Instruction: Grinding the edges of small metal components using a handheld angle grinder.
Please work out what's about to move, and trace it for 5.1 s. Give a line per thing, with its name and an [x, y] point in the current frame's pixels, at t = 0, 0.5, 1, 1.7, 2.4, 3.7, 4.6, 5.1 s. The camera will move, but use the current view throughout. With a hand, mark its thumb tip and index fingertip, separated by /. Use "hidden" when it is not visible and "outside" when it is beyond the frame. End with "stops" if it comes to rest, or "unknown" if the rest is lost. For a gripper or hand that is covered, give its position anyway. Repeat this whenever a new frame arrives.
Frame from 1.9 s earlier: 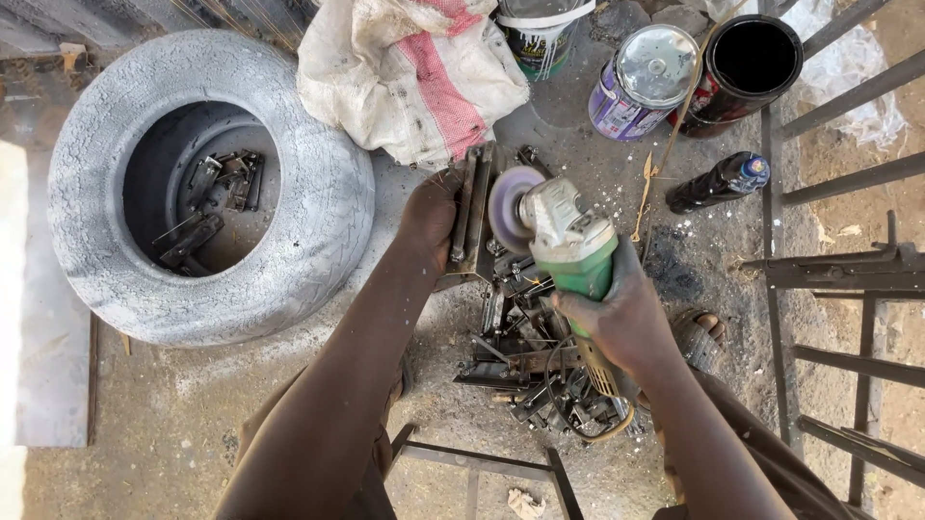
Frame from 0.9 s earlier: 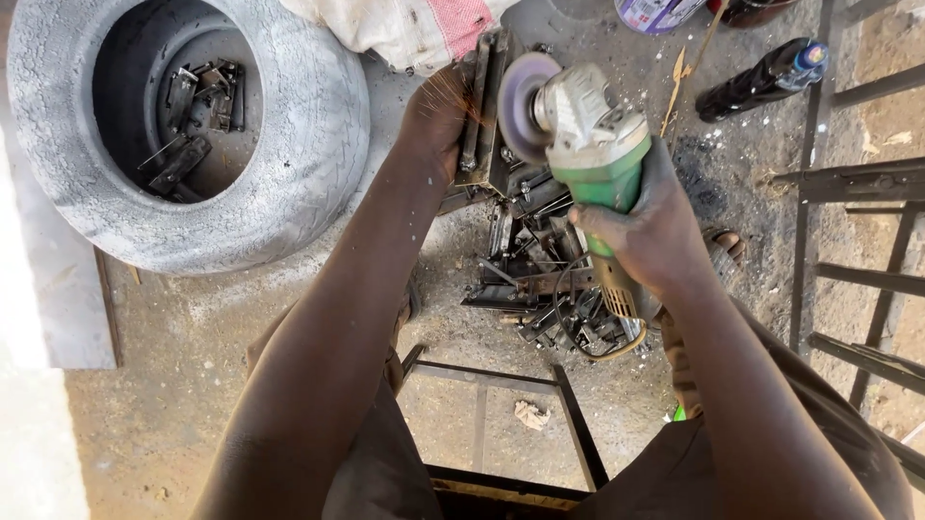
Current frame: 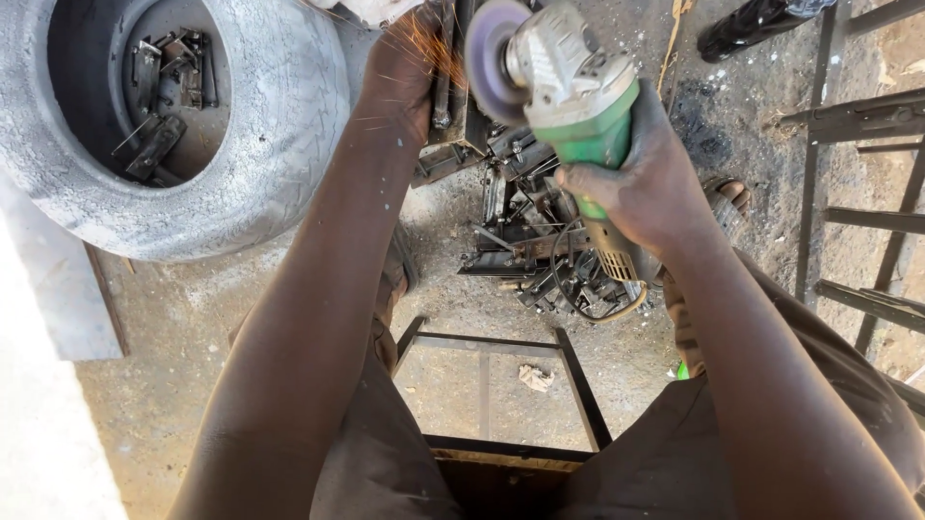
green angle grinder: [587, 133] [597, 125] [592, 135] [594, 127] [597, 119] [613, 118] [571, 155] [572, 155]
steel sliding bolt latch: [455, 75] [465, 61] [463, 62] [465, 60] [459, 54] [463, 36] [430, 20] [425, 12]
left hand: [446, 17]/[465, 28] [455, 15]/[480, 25] [459, 10]/[483, 20] [469, 3]/[490, 16] [463, 8]/[475, 4] outside/[434, 22] outside/[391, 0] outside
right hand: [556, 183]/[590, 91] [562, 171]/[605, 76] [558, 189]/[591, 107] [561, 177]/[602, 78] [571, 172]/[603, 87] [582, 161]/[635, 119] [564, 210]/[597, 150] [559, 212]/[591, 151]

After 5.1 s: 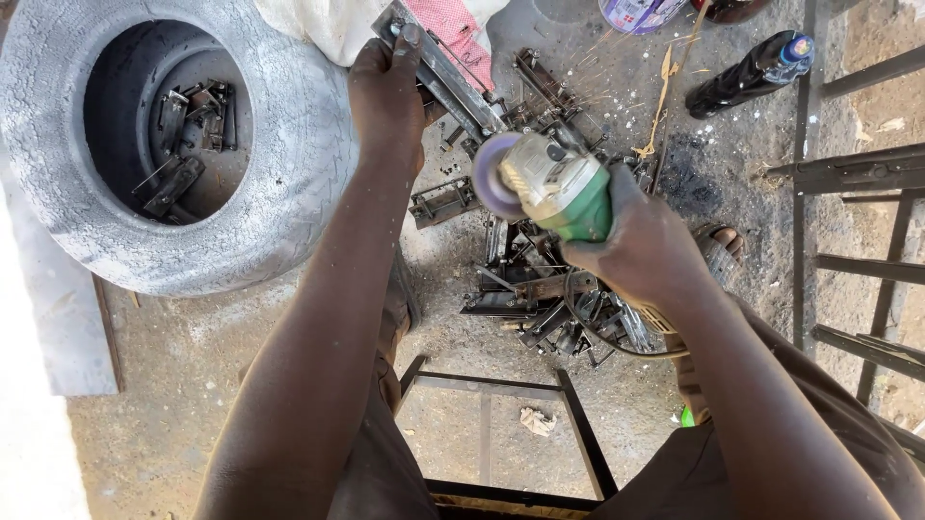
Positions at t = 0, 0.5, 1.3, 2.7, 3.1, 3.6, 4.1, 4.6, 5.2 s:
green angle grinder: [574, 202] [589, 185] [605, 172] [656, 145] [644, 149] [638, 145] [631, 147] stops
steel sliding bolt latch: [441, 75] [439, 72] [482, 119] [505, 151] [505, 155] [512, 164] [508, 173] [511, 179] [512, 179]
left hand: [410, 26]/[411, 61] [402, 32]/[392, 10] [455, 51]/[454, 92] [506, 160]/[522, 130] [506, 159]/[527, 132] [513, 165]/[528, 138] [518, 166]/[527, 145] [515, 168]/[522, 147] [516, 172]/[521, 155]
right hand: [562, 254]/[591, 199] [571, 241]/[608, 176] [585, 214]/[636, 185] [627, 189]/[682, 142] [615, 187]/[671, 141] [618, 189]/[671, 133] [606, 192]/[666, 137] [612, 195]/[668, 135] [613, 199]/[663, 144]

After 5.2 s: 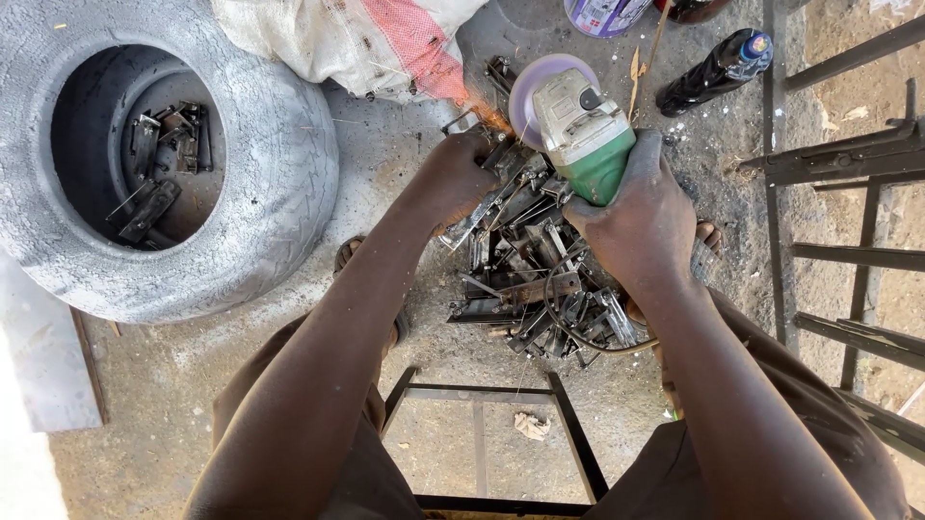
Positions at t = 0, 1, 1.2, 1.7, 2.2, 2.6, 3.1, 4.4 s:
steel sliding bolt latch: [487, 191] [486, 188] [486, 188] [486, 189] [487, 178] [484, 180] [482, 183] [472, 154]
left hand: [490, 184]/[494, 166] [487, 173]/[496, 157] [485, 174]/[493, 156] [493, 175]/[498, 157] [493, 170]/[500, 141] [498, 170]/[505, 144] [490, 174]/[495, 152] [469, 142]/[457, 132]

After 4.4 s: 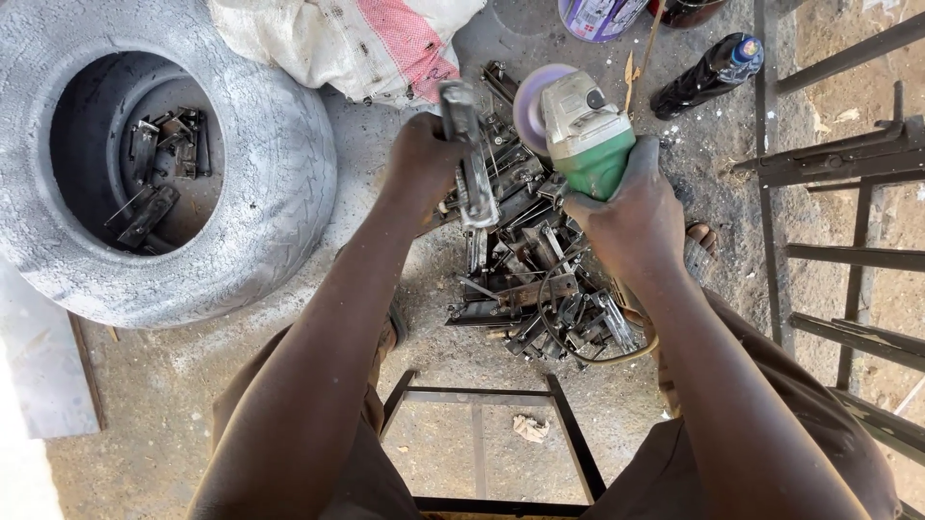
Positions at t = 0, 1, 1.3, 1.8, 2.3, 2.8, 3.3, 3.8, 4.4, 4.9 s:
green angle grinder: [593, 156] [551, 193] [552, 193] [553, 190] [548, 195] [546, 198] [546, 197] [570, 176] [743, 125] [779, 122]
steel sliding bolt latch: [468, 156] [412, 107] [408, 103] [406, 109] [398, 100] [405, 100] [384, 111] [206, 140] stops
rusty steel sliding bolt latch: [536, 292] [536, 292] [536, 292] [536, 292] [536, 292] [536, 292] [536, 292] [536, 292] [536, 277] [467, 239]
left hand: [465, 144]/[453, 134] [409, 101]/[405, 97] [399, 98]/[392, 96] [400, 105]/[397, 88] [390, 101]/[382, 89] [400, 99]/[395, 75] [374, 102]/[369, 91] [293, 123]/[298, 103] [539, 294]/[540, 272] [456, 228]/[464, 230]
right hand: [577, 202]/[619, 157] [533, 243]/[571, 200] [534, 237]/[573, 182] [535, 238]/[578, 197] [536, 248]/[572, 206] [534, 247]/[574, 200] [534, 249]/[569, 207] [544, 217]/[582, 176] [690, 164]/[765, 133] [708, 163]/[791, 115]

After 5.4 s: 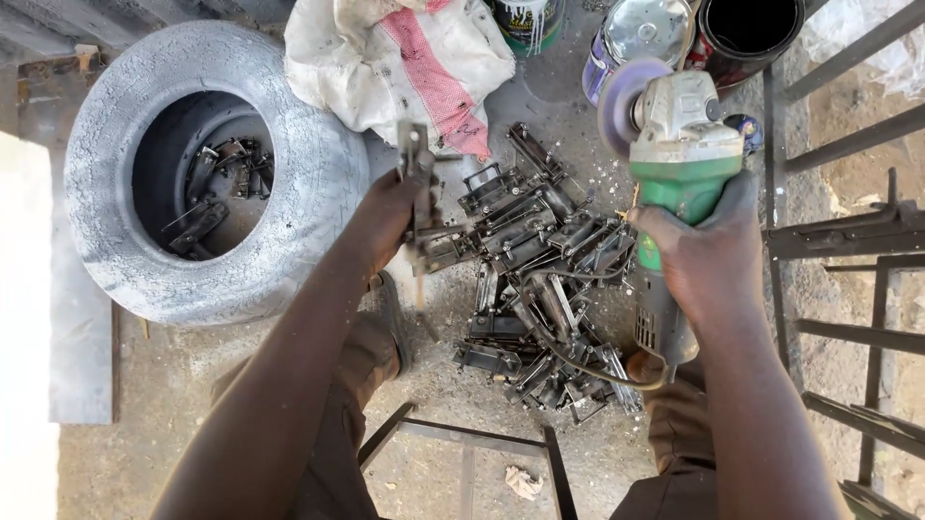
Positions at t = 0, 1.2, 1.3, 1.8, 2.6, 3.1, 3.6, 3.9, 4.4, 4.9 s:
green angle grinder: [681, 185] [647, 189] [649, 186] [652, 187] [633, 192] [625, 198] [622, 199] [618, 198] [621, 193] [612, 197]
rusty steel sliding bolt latch: [418, 185] [468, 216] [471, 214] [488, 271] [462, 286] [452, 286] [454, 301] [457, 299] [459, 306] [430, 295]
left hand: [428, 163]/[441, 188] [453, 187]/[452, 203] [461, 201]/[462, 221] [474, 278]/[469, 265] [429, 326]/[434, 313] [449, 306]/[456, 314] [467, 332]/[451, 342] [472, 343]/[469, 346] [440, 293]/[445, 305] [421, 305]/[427, 297]
right hand: [636, 215]/[694, 180] [598, 210]/[654, 194] [598, 208]/[655, 191] [604, 210]/[659, 198] [596, 217]/[635, 175] [592, 223]/[625, 191] [590, 225]/[627, 200] [584, 224]/[618, 187] [588, 218]/[622, 185] [581, 221]/[613, 194]

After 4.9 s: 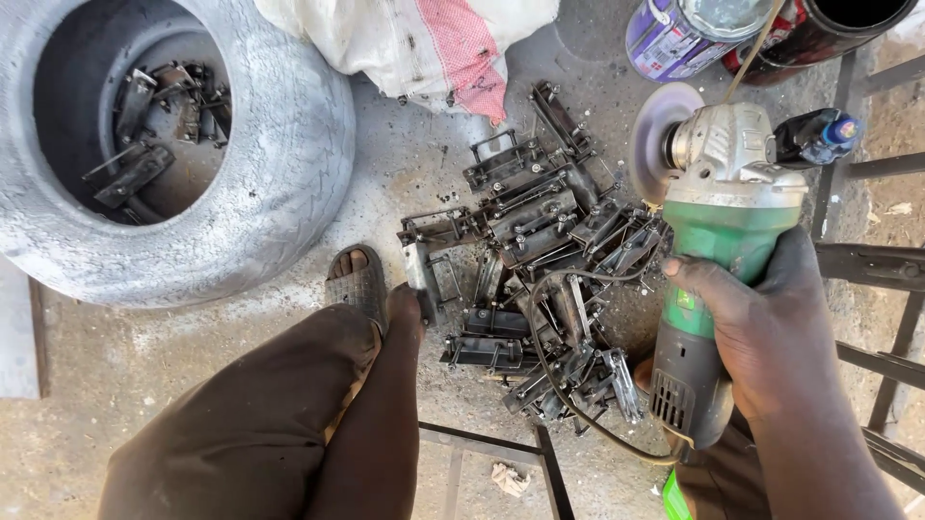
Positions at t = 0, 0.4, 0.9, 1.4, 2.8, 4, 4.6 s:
green angle grinder: [726, 234] [771, 238] [799, 253] [705, 238] [714, 244] [683, 246] [653, 257]
rusty steel sliding bolt latch: [421, 280] [469, 234] [492, 203] [524, 196] [527, 230] [519, 257] [504, 180]
left hand: [409, 292]/[417, 282] [459, 181]/[480, 201] [536, 206]/[501, 181] [504, 161]/[502, 164] [522, 176]/[522, 187] [528, 175]/[530, 184] [491, 140]/[528, 179]
right hand: [678, 264]/[722, 227] [693, 261]/[762, 243] [707, 292]/[775, 260] [654, 274]/[727, 231] [666, 294]/[732, 234] [648, 295]/[712, 236] [614, 316]/[667, 262]

